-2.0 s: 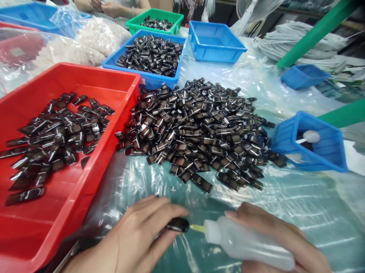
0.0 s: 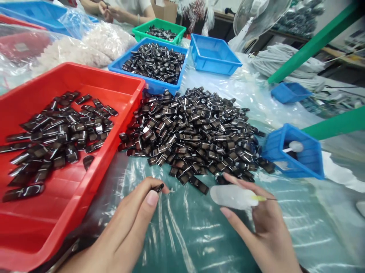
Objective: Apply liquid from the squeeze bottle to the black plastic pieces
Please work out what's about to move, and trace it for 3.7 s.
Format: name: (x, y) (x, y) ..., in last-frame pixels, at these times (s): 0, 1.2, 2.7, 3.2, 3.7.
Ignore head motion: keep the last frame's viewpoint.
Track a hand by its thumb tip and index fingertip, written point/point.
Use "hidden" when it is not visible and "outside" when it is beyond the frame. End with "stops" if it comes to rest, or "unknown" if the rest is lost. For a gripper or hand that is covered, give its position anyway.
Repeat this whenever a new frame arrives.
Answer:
glossy black plastic piece: (159, 187) (172, 213) hidden hidden hidden
left hand: (152, 197)/(161, 184) (170, 218)/(183, 211) unknown
right hand: (228, 205)/(242, 184) (185, 214)/(186, 215) unknown

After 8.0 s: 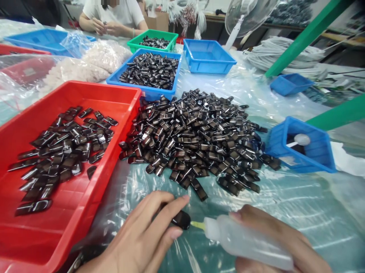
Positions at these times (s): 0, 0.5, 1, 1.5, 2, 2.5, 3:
translucent squeeze bottle with yellow nozzle: (245, 240) (246, 242) (246, 242) (241, 218) (238, 201) (233, 201) (233, 201)
glossy black plastic piece: (180, 220) (182, 224) (182, 224) (182, 224) (164, 195) (166, 202) (174, 210)
left hand: (176, 228)/(188, 200) (179, 234)/(189, 205) (178, 233)/(188, 203) (178, 231)/(189, 204) (163, 201)/(176, 185) (164, 208)/(177, 192) (169, 220)/(182, 203)
right hand: (232, 257)/(228, 218) (240, 270)/(232, 224) (238, 267)/(231, 220) unknown

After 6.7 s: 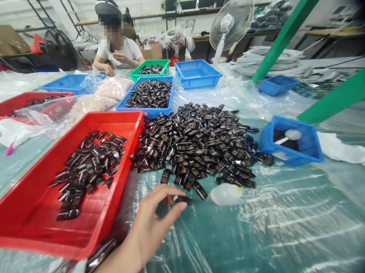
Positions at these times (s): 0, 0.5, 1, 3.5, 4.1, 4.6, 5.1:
translucent squeeze bottle with yellow nozzle: (226, 195) (226, 195) (226, 195) (244, 234) (245, 233) (244, 220) (247, 218)
glossy black plastic piece: (182, 199) (170, 193) (165, 207) (184, 225) (185, 223) (189, 217) (191, 222)
left hand: (182, 200)/(184, 197) (171, 186)/(179, 189) (175, 200)/(168, 219) (193, 236)/(193, 215) (194, 238)/(194, 214) (183, 221)/(196, 202) (188, 229)/(197, 210)

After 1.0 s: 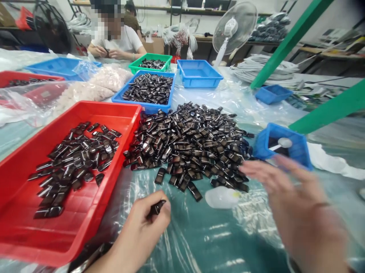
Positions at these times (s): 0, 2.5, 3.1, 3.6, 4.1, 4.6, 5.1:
translucent squeeze bottle with yellow nozzle: (222, 198) (236, 236) (237, 236) (239, 223) stops
glossy black plastic piece: (157, 207) (178, 228) (179, 226) (182, 219) (185, 224) stops
left hand: (168, 200)/(160, 220) (187, 240)/(187, 218) (188, 242)/(188, 217) (176, 223)/(191, 204) (181, 232)/(191, 212) stops
right hand: (320, 211)/(283, 161) (242, 247)/(223, 216) (221, 239)/(215, 204) (244, 233)/(230, 209) (249, 229)/(231, 210) (246, 225)/(230, 208) (244, 222)/(230, 209)

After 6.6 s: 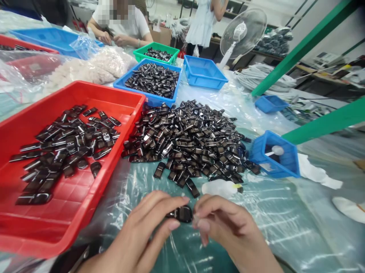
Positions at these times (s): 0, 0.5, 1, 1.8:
translucent squeeze bottle with yellow nozzle: (219, 188) (219, 188) (219, 188) (234, 198)
glossy black plastic piece: (181, 215) (188, 228) hidden hidden
glossy black plastic piece: (160, 170) (160, 170) (160, 170) (164, 194)
left hand: (173, 221)/(190, 203) (182, 230)/(196, 211) (119, 179)/(136, 147) (169, 193)/(169, 202)
right hand: (199, 221)/(199, 221) (196, 224)/(196, 217) (259, 206)/(274, 199) (226, 199)/(224, 181)

